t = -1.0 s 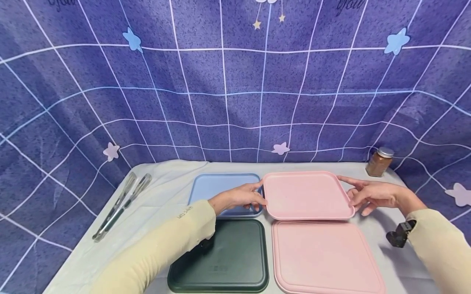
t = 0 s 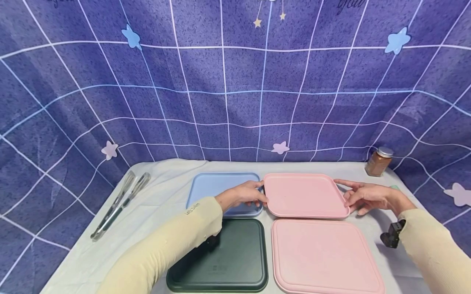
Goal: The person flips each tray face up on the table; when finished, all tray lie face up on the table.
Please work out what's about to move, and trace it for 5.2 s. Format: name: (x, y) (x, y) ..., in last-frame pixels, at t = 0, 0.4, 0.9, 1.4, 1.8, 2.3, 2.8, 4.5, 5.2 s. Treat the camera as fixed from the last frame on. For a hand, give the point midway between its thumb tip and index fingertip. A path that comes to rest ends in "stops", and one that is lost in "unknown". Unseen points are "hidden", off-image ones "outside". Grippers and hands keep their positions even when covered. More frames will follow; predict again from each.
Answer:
left hand: (262, 190) (262, 189) (261, 189) (261, 190) (261, 191) (260, 190) (259, 187) (174, 235) (173, 245)
right hand: (336, 192) (335, 191) (335, 190) (334, 190) (333, 190) (333, 190) (333, 190) (326, 186) (257, 249)

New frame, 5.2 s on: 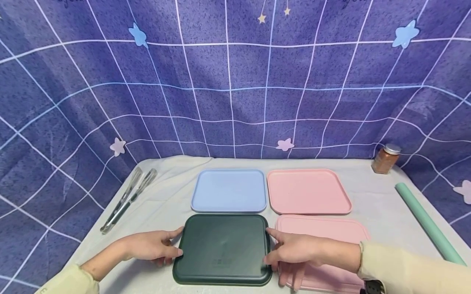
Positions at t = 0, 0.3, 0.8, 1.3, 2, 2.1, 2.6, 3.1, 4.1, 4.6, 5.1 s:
dark green tray: (223, 248) (223, 248) (224, 248) (223, 248) (218, 244) (218, 243) (216, 237) (215, 234) (218, 234) (222, 235) (224, 238)
left hand: (178, 239) (178, 240) (177, 239) (174, 239) (167, 232) (168, 229) (170, 219) (171, 215) (176, 215) (182, 216) (188, 217)
right hand: (261, 244) (255, 250) (254, 255) (256, 257) (254, 259) (254, 259) (249, 258) (247, 254) (190, 187) (190, 190) (192, 193)

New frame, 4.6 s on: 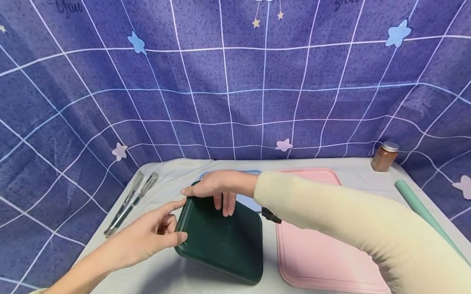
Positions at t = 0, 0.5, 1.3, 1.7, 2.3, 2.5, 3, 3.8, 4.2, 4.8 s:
dark green tray: (222, 235) (224, 238) (239, 236) (255, 231) (277, 224) (270, 225) (253, 223) (235, 224) (228, 230) (223, 237)
left hand: (183, 217) (188, 217) (193, 233) (201, 239) (202, 239) (203, 235) (203, 230) (182, 219) (173, 222) (168, 230)
right hand: (190, 192) (192, 195) (211, 188) (229, 176) (274, 171) (280, 176) (275, 182) (275, 204) (271, 216) (267, 224)

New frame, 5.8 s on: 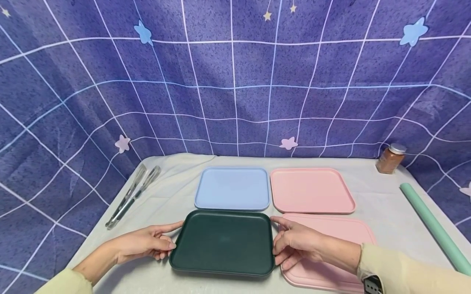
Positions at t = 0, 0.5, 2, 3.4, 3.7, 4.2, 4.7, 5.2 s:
left hand: (174, 234) (175, 235) (177, 239) (177, 234) (192, 213) (256, 224) (276, 241) (278, 247)
right hand: (267, 234) (267, 232) (265, 234) (264, 233) (273, 222) (331, 225) (369, 241) (372, 244)

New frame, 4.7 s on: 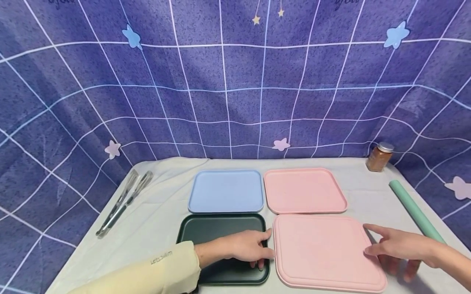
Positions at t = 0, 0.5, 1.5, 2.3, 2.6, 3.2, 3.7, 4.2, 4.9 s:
large pink tray: (327, 251) (327, 251) (326, 253) (310, 244) (305, 239) (305, 238) (306, 236) (307, 234) (310, 233)
left hand: (270, 243) (273, 249) (270, 256) (262, 230) (260, 223) (264, 215) (267, 212) (270, 209) (271, 209)
right hand: (361, 238) (364, 241) (362, 242) (346, 244) (340, 242) (336, 241) (336, 241) (336, 241) (287, 187)

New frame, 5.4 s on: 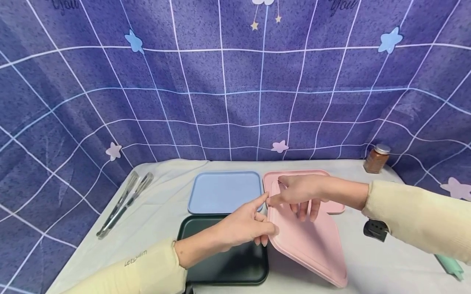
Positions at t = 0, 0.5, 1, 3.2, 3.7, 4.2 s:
large pink tray: (308, 232) (310, 232) (313, 233) hidden (367, 223) (343, 221)
left hand: (269, 210) (273, 208) (276, 209) (265, 223) (269, 221) (273, 219)

